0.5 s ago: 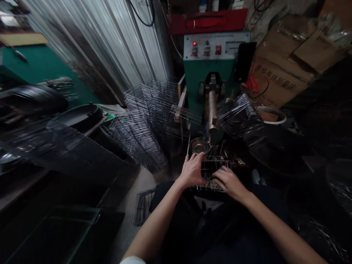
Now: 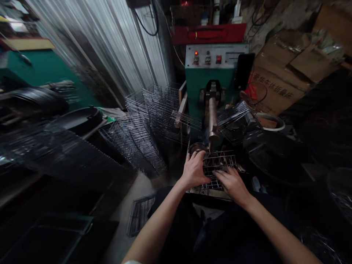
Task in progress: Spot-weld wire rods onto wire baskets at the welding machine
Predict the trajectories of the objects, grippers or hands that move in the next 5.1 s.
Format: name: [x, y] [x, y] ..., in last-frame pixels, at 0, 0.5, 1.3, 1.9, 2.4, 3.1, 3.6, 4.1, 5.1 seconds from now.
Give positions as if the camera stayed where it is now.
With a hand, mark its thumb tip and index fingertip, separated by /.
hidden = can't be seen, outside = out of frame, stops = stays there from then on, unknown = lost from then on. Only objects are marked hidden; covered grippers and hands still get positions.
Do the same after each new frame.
wire basket: [215, 171] [213, 166] [209, 155] [209, 154] [207, 154] [208, 181] [214, 170] [213, 165] [211, 155]
left hand: [209, 179]/[207, 153] [208, 171]/[206, 148] [204, 154]/[202, 135] [193, 169]/[181, 145] [195, 171]/[189, 150] [204, 188]/[203, 152] [207, 179]/[205, 145] [210, 171]/[204, 139] [205, 158]/[203, 129]
right hand: [221, 179]/[211, 172] [218, 169]/[211, 164] [217, 151]/[217, 152] [242, 163]/[244, 157] [256, 179]/[254, 171] [213, 185]/[207, 181] [219, 176]/[212, 173] [217, 169]/[211, 166] [216, 156]/[216, 156]

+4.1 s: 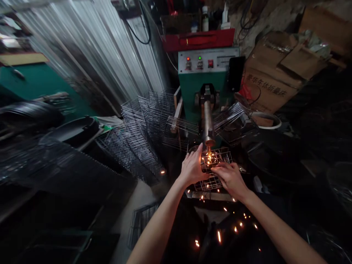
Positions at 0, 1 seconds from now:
wire basket: [212, 169] [210, 159]
left hand: [210, 176]/[201, 144] [204, 163]/[200, 134]
right hand: [217, 173]/[211, 171] [215, 159]/[215, 160]

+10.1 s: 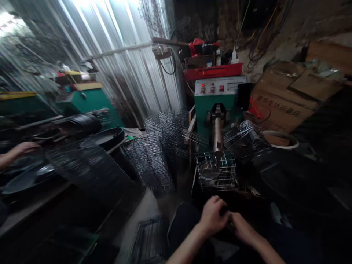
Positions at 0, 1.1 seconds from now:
left hand: [228, 211]/[226, 205] [186, 164]/[186, 160]
right hand: [223, 218]/[221, 213] [227, 150]/[231, 153]

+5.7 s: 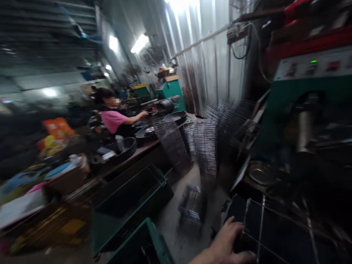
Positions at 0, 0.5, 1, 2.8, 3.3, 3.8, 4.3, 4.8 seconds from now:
bent wire grid frame: [283, 231] [287, 241] [287, 241] [276, 235] [277, 246] outside outside outside
rectangular wire loop: hidden hidden [255, 129] hidden hidden outside outside outside
left hand: outside/[250, 231] [244, 152]/[243, 144] [245, 124]/[243, 125] [261, 236]/[261, 229] [253, 243]/[256, 239] [248, 235]/[245, 221] [260, 231]/[260, 218] [262, 229]/[256, 214]

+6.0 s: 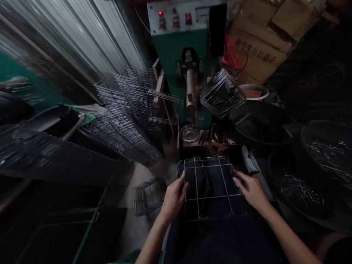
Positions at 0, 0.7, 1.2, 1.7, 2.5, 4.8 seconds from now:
bent wire grid frame: [212, 187] [211, 186] [214, 188] [220, 218] [215, 186] [199, 172]
rectangular wire loop: [213, 188] [213, 183] [213, 180] [213, 181] [214, 183] [200, 173]
left hand: [187, 183]/[188, 171] [190, 223]/[184, 173] [189, 221]/[185, 175] unknown
right hand: [234, 178]/[229, 171] [241, 211]/[235, 174] [245, 218]/[237, 175] [250, 215]/[242, 172] [235, 174]/[231, 160] [250, 128]/[252, 128]

